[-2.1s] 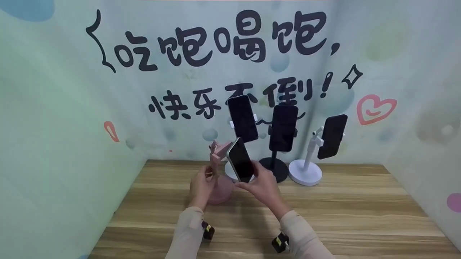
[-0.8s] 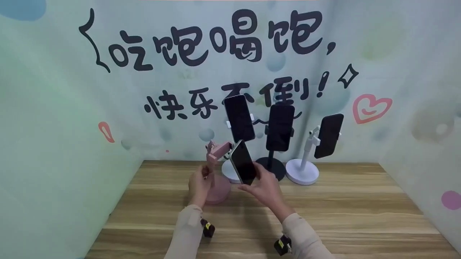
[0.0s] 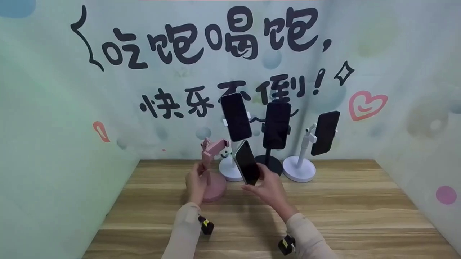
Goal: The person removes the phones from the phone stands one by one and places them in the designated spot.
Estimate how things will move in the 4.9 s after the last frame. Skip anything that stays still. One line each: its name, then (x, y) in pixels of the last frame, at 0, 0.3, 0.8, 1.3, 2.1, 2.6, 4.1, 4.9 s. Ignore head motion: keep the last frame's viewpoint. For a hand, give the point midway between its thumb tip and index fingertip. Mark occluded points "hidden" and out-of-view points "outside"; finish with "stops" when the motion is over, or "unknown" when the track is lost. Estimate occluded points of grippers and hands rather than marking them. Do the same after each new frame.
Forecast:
black-screen phone with pale green edge: (247, 163) (250, 163) (258, 165) (266, 166) (276, 168) (278, 169) (291, 171) (294, 173)
right hand: (248, 169) (252, 170) (259, 171) (266, 173) (274, 176) (280, 175) (291, 178) (297, 180)

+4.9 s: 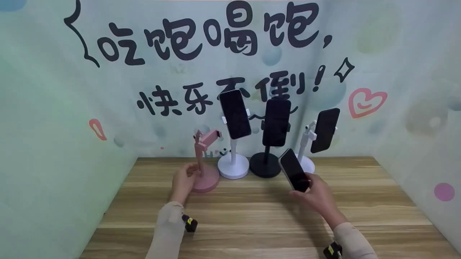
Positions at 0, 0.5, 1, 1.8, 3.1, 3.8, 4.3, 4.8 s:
black-screen phone with pale green edge: (294, 170) (298, 171) (303, 173) (312, 176) (329, 182) (332, 187) stops
right hand: (297, 177) (300, 178) (306, 179) (316, 183) (336, 191) (340, 195) (340, 198) (341, 199)

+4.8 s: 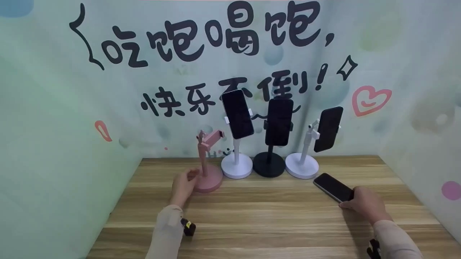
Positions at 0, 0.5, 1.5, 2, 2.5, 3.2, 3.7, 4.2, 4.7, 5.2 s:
left hand: (197, 168) (197, 169) (197, 170) (198, 170) (200, 172) (205, 171) (211, 170) (218, 169) (225, 167) (229, 163)
right hand: (346, 198) (346, 198) (346, 192) (343, 188) (337, 185) (324, 182) (314, 179) (305, 173) (297, 171) (287, 169)

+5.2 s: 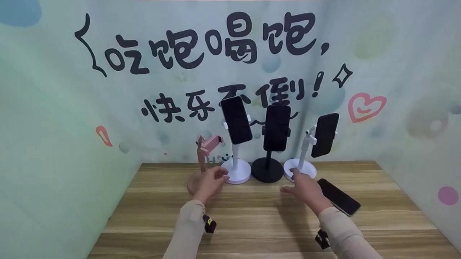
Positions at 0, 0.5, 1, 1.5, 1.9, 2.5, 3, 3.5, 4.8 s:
white phone stand: (236, 155) (236, 155) (236, 155) (236, 155) (236, 155) (236, 155) (236, 155) (236, 156) (239, 166)
black-screen phone with silver edge: (236, 120) (236, 120) (236, 120) (236, 120) (236, 120) (236, 120) (236, 120) (237, 122) (245, 133)
left hand: (227, 169) (230, 167) (232, 162) (231, 155) (233, 153) (236, 150) (236, 146) (236, 147) (238, 157)
right hand: (285, 174) (277, 175) (274, 173) (271, 173) (268, 174) (271, 177) stops

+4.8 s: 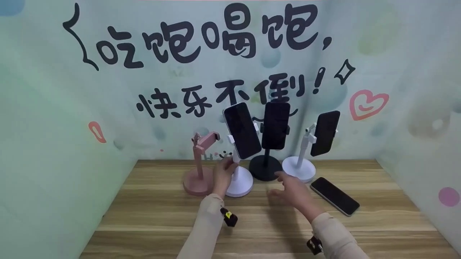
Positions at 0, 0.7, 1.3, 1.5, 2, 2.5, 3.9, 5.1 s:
left hand: (236, 155) (235, 160) (234, 161) (233, 160) (227, 151) (227, 141) (234, 131) (234, 132)
right hand: (272, 177) (271, 177) (269, 175) (269, 174) (264, 169) (258, 154) (242, 138) (243, 136)

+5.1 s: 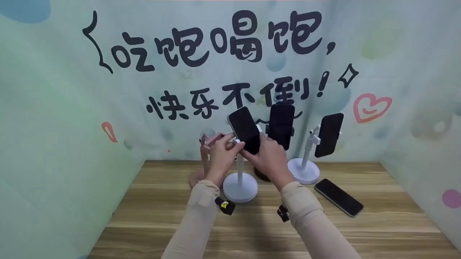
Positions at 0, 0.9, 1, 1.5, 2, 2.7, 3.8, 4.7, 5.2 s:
black-screen phone with silver edge: (246, 132) (249, 131) (249, 131) (249, 131) (250, 131) (251, 134) (256, 138) (266, 144) (273, 149)
left hand: (241, 133) (240, 133) (239, 133) (238, 132) (239, 133) (239, 132) (230, 138) (232, 147) (231, 149)
right hand: (249, 137) (250, 140) (249, 140) (249, 142) (249, 142) (251, 141) (256, 146) (267, 151) (275, 155)

